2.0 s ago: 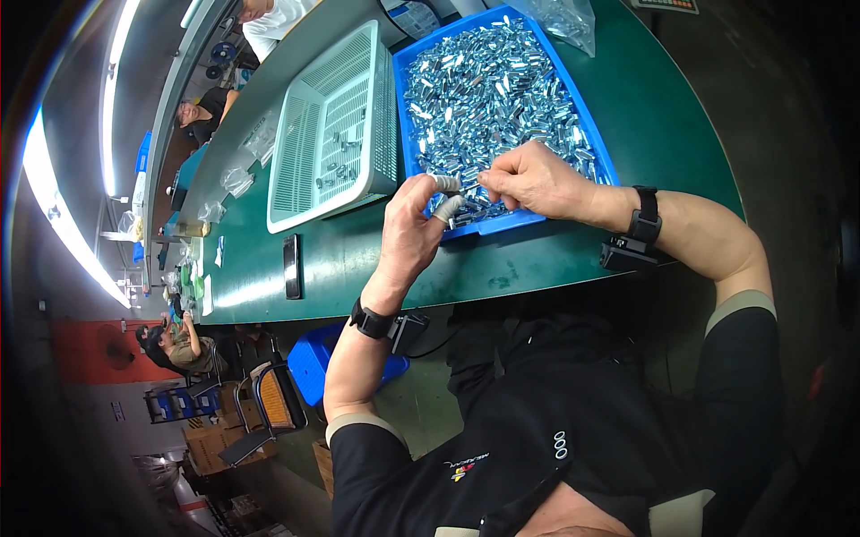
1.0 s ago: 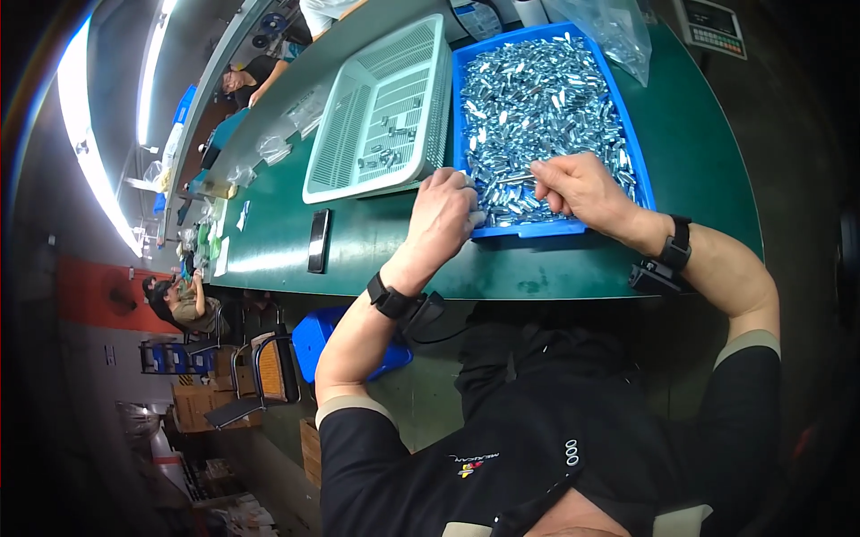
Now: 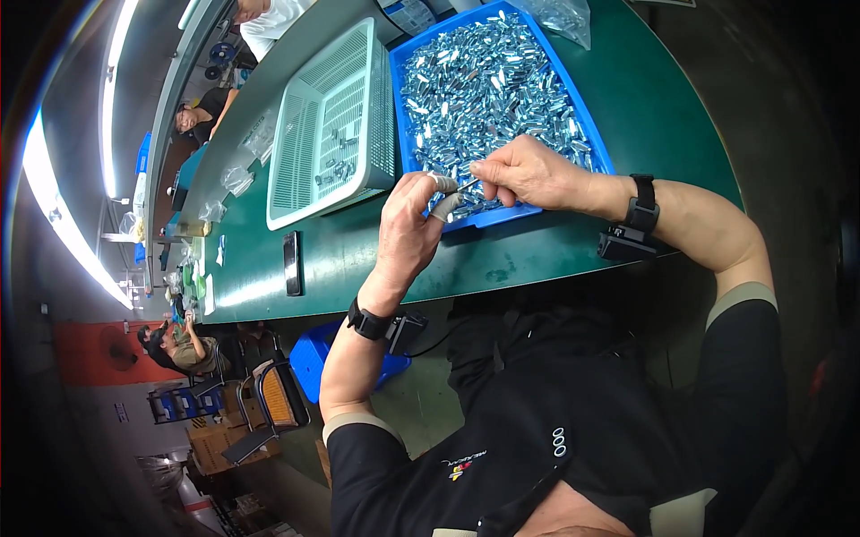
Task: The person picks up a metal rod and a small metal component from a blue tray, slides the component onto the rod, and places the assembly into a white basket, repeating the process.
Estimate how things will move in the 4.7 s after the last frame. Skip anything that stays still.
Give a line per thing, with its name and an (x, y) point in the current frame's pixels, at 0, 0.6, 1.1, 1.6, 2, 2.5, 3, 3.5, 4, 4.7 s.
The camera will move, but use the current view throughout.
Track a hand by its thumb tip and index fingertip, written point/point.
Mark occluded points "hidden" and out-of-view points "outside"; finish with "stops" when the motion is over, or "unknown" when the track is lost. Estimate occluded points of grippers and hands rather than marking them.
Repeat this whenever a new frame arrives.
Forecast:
thin metal rod: (468, 185) (480, 180) (478, 184) (466, 162) (465, 169) (462, 178) (462, 163) (466, 156) (466, 165) (465, 152)
small silver metal sleeve: (456, 192) (472, 186) (471, 189) hidden hidden hidden hidden hidden hidden hidden
small silver metal sleeve: hidden hidden hidden hidden hidden (423, 166) (435, 174) (445, 168) (450, 169) hidden
left hand: (456, 200)/(449, 188) (473, 194)/(464, 186) (471, 194)/(460, 187) (343, 160)/(331, 144) (438, 218)/(438, 204) (425, 173)/(420, 162) (429, 178)/(424, 168) (438, 173)/(432, 161) (448, 175)/(438, 166) (378, 167)/(364, 150)
right hand: (471, 167)/(490, 198) (473, 167)/(503, 204) (481, 171)/(499, 187) (483, 139)/(498, 170) (481, 143)/(497, 176) (476, 154)/(490, 179) (483, 141)/(489, 164) (484, 133)/(490, 160) (476, 154)/(491, 181) (486, 136)/(491, 159)

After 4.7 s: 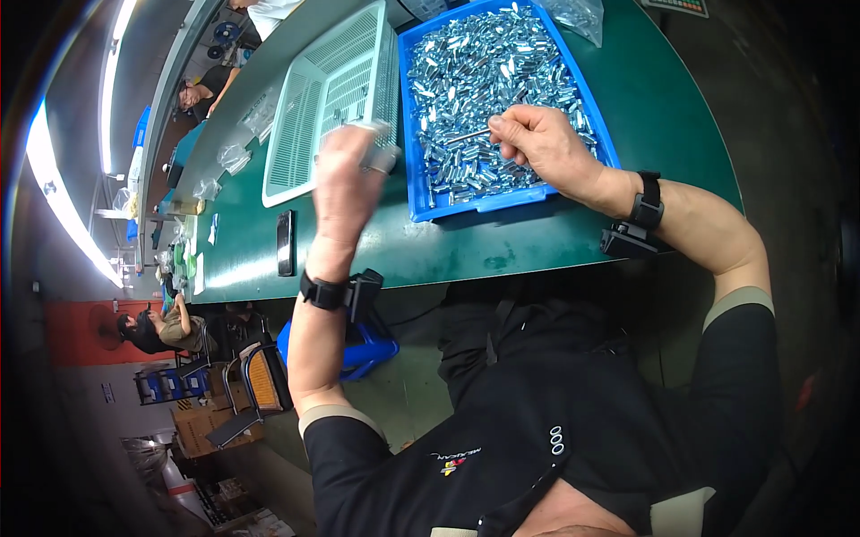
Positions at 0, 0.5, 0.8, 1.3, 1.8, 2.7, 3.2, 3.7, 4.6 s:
thin metal rod: (469, 136) (462, 160) (466, 162) (471, 143) (465, 143) (461, 148) (472, 151) (472, 136) (465, 147)
small silver metal sleeve: hidden (439, 176) (455, 169) (446, 152) hidden hidden hidden hidden hidden
small silver metal sleeve: hidden hidden hidden hidden hidden (433, 154) (460, 156) hidden hidden
left hand: (378, 147)/(365, 129) (439, 186)/(431, 173) (457, 178)/(449, 167) (443, 162)/(437, 154) (433, 179)/(435, 165) (431, 161)/(424, 150) (462, 164)/(454, 151) (373, 143)/(365, 121) (425, 156)/(423, 141)
right hand: (491, 121)/(494, 145) (479, 140)/(489, 160) (478, 145)/(493, 166) (484, 124)/(494, 161) (485, 119)/(492, 156) (483, 133)/(489, 156) (479, 133)/(490, 167) (490, 111)/(496, 151) (481, 131)/(489, 160)

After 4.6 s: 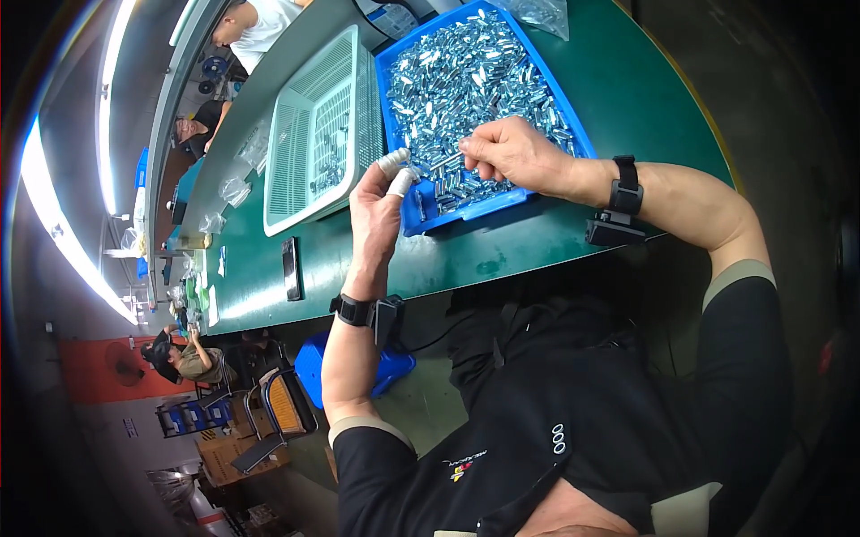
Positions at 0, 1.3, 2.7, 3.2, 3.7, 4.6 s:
thin metal rod: (446, 160) (452, 170) (449, 150) (451, 155) (445, 168) (465, 163)
small silver metal sleeve: (410, 165) (444, 176) hidden hidden hidden hidden
small silver metal sleeve: hidden hidden hidden hidden (425, 179) (455, 164)
left hand: (411, 173)/(408, 159) (444, 185)/(437, 173) (374, 161)/(363, 152) (420, 205)/(418, 188) (421, 181)/(415, 175) (455, 169)/(450, 167)
right hand: (459, 142)/(471, 170) (451, 152)/(471, 182) (466, 119)/(479, 154) (464, 126)/(478, 161) (460, 152)/(470, 170) (463, 149)/(485, 183)

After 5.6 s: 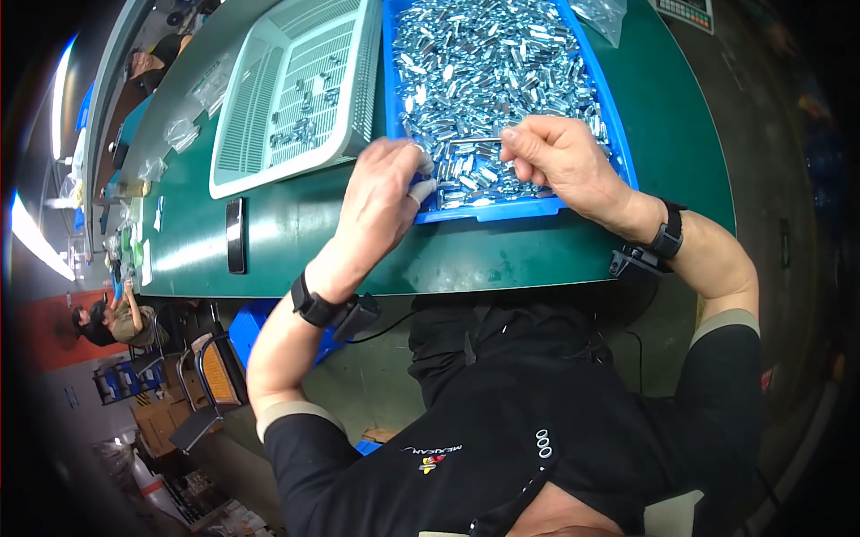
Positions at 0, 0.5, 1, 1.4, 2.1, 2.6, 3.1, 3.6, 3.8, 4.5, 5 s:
thin metal rod: (476, 140) (477, 178) (487, 167) (480, 155) (471, 158) (466, 165) (475, 158) (474, 171) (482, 167) (481, 161) (471, 151)
small silver metal sleeve: hidden hidden hidden hidden hidden (427, 156) (445, 166) (460, 173) (462, 172) (458, 168) hidden
left hand: (427, 191)/(426, 173) (465, 197)/(456, 173) (458, 179)/(450, 163) (415, 165)/(419, 145) (438, 189)/(434, 168) (425, 166)/(418, 147) (441, 176)/(434, 154) (456, 184)/(449, 169) (456, 183)/(448, 168) (445, 177)/(437, 163) (420, 183)/(433, 162)
right hand: (507, 129)/(508, 161) (497, 171)/(505, 186) (502, 155)/(512, 190) (509, 138)/(512, 179) (497, 150)/(507, 182) (491, 161)/(500, 182) (500, 151)/(495, 166) (489, 163)/(492, 188) (487, 169)/(488, 180) (500, 150)/(501, 173) (504, 134)/(499, 160)

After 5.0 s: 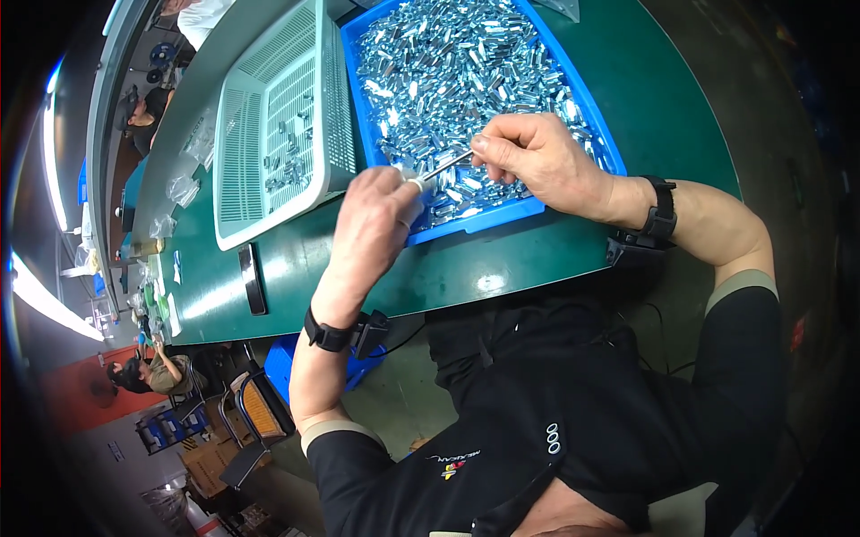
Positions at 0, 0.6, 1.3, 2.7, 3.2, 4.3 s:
thin metal rod: (449, 164) (450, 173) (455, 181) (445, 159) (452, 168) (467, 176)
small silver metal sleeve: hidden hidden hidden hidden (427, 184) (460, 180)
left hand: (411, 202)/(419, 180) (417, 200)/(418, 190) (440, 206)/(427, 192) (434, 209)/(430, 194) (429, 194)/(416, 187) (459, 190)/(447, 179)
right hand: (476, 141)/(479, 166) (474, 153)/(480, 172) (474, 165)/(486, 180) (476, 139)/(475, 162) (476, 149)/(479, 166) (474, 167)/(481, 183)

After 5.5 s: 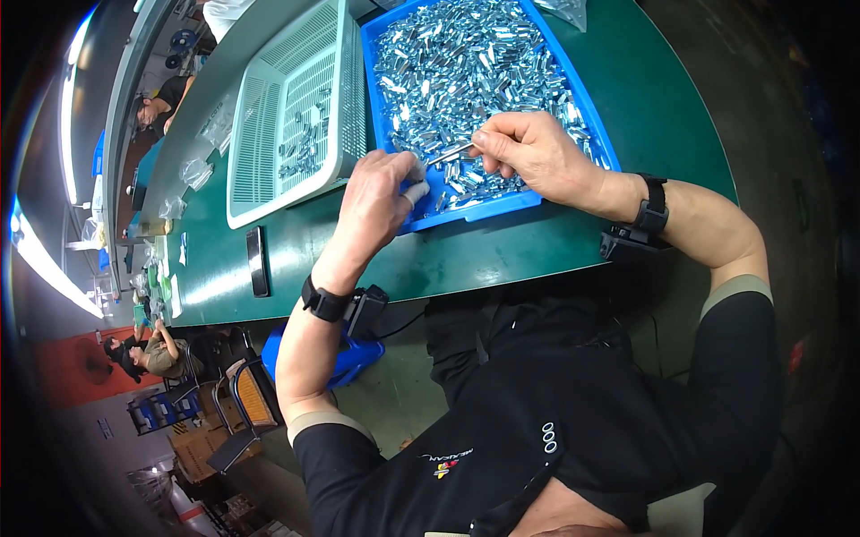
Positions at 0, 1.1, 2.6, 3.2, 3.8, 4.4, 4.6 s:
thin metal rod: (450, 153) (467, 159) (457, 178) (453, 148) (450, 153) (449, 163) (450, 152)
left hand: (426, 194)/(418, 181) (452, 187)/(464, 151) (438, 198)/(435, 183) (338, 142)/(330, 122) (438, 208)/(436, 194) (415, 169)/(412, 153) (419, 173)/(415, 156)
right hand: (476, 137)/(475, 159) (472, 163)/(482, 183) (471, 167)/(483, 181) (477, 134)/(483, 164) (472, 140)/(478, 165) (470, 152)/(481, 173) (472, 143)/(473, 161)

